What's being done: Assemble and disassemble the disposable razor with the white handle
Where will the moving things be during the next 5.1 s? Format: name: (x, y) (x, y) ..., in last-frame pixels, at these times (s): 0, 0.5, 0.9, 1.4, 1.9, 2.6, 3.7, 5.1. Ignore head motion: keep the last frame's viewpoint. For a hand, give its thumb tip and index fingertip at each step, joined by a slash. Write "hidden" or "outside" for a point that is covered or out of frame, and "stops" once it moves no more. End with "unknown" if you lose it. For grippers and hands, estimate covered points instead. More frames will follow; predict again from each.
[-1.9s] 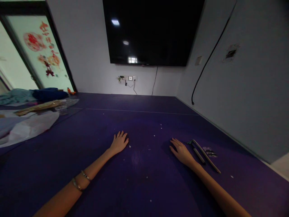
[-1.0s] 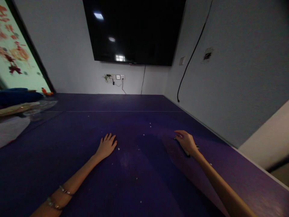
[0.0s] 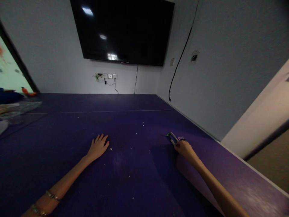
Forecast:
razor with white and black handle: (173, 142) (157, 135) (144, 137) (132, 146) (128, 148) (129, 145) (129, 144) (129, 147)
white toothbrush: (175, 137) (175, 137) (175, 137) (175, 137) (175, 137) (177, 142) (135, 143) (137, 147)
small black razor head: (167, 136) (151, 127) (138, 131) (129, 135) (128, 137) stops
left hand: (108, 141)/(107, 136) (140, 139)/(140, 143) (148, 136)/(145, 145) (135, 142)/(130, 147) (131, 144)/(128, 149) (131, 147)/(127, 151) (132, 146)/(129, 150) (116, 136)/(116, 136)
right hand: (176, 146)/(176, 150) (161, 139)/(160, 141) (149, 146)/(146, 145) (158, 145)/(157, 147) (180, 143)/(179, 145) (181, 147)/(183, 151) (137, 149)/(139, 151) (187, 143)/(180, 135)

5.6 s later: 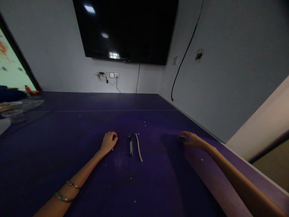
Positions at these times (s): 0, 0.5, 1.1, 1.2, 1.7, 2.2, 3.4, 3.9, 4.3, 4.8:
clear pack of razor cartridges: (182, 138) (147, 141) (146, 141) stops
left hand: (116, 137)/(117, 137) (116, 138)/(117, 137) (116, 138)/(117, 138) (116, 138)/(117, 138) (116, 138)/(118, 138) (116, 138)/(118, 138) (110, 136)/(108, 133) (115, 134)/(113, 137) (136, 141)/(131, 143) (131, 139)/(130, 143)
right hand: (183, 141)/(179, 133) (150, 145)/(143, 134) (147, 144)/(141, 135) (148, 145)/(141, 135) (148, 145)/(141, 135) (154, 138)/(150, 128) (161, 138)/(159, 133) unknown

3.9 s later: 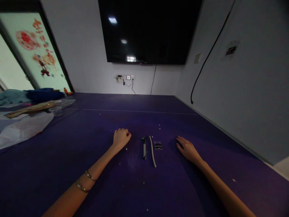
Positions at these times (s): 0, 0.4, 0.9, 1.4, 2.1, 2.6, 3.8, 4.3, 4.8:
razor with white and black handle: (144, 149) (145, 152) (144, 147) (129, 137) (129, 140) (130, 138) (142, 142) (145, 140) (146, 141)
white toothbrush: (153, 151) (153, 151) (153, 151) (153, 151) (153, 151) (153, 151) (152, 150) (163, 135) (165, 138)
small black razor head: (143, 139) (143, 137) (142, 136) (134, 130) (135, 135) (135, 129) stops
left hand: (130, 133)/(128, 136) (150, 143)/(144, 145) (145, 141)/(143, 145) (132, 131)/(133, 134) (134, 132)/(133, 138) (134, 131)/(136, 137) (147, 140)/(146, 138) (150, 143)/(148, 141) (151, 146)/(148, 143)

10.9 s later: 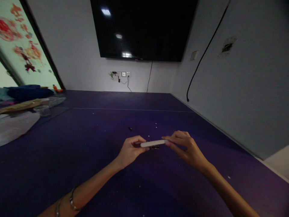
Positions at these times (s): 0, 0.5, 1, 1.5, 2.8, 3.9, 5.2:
razor with white and black handle: (139, 145) (139, 139) (141, 137) (143, 139) (144, 140) (145, 141) (145, 143)
white toothbrush: (158, 142) (171, 132) (157, 150) (157, 152) (153, 165) (155, 162) (168, 137)
left hand: (150, 150)/(147, 147) (143, 140)/(142, 139) (140, 136)/(144, 143) (141, 139)/(144, 147) (143, 143)/(146, 149) (143, 144)/(147, 150) (149, 146)/(148, 146)
right hand: (168, 144)/(162, 138) (170, 135)/(169, 139) (157, 150)/(156, 161) (158, 157)/(157, 167) (156, 167)/(151, 181) (156, 163)/(152, 178) (169, 133)/(173, 146)

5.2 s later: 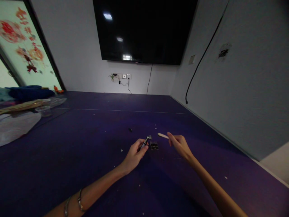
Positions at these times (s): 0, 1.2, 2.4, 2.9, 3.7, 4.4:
razor with white and black handle: (144, 143) (149, 154) (143, 147) (145, 146) (144, 149) (141, 140)
white toothbrush: (167, 137) (160, 144) (157, 145) (161, 144) (158, 146) (151, 147)
left hand: (148, 146)/(148, 146) (148, 149)/(153, 158) (148, 147)/(150, 150) (148, 147)/(149, 151) (149, 149)/(150, 153) (145, 141)/(145, 143)
right hand: (168, 133)/(172, 147) (163, 138)/(166, 150) (161, 140)/(170, 149) (163, 138)/(173, 149) (161, 139)/(170, 151) (151, 149)/(147, 154)

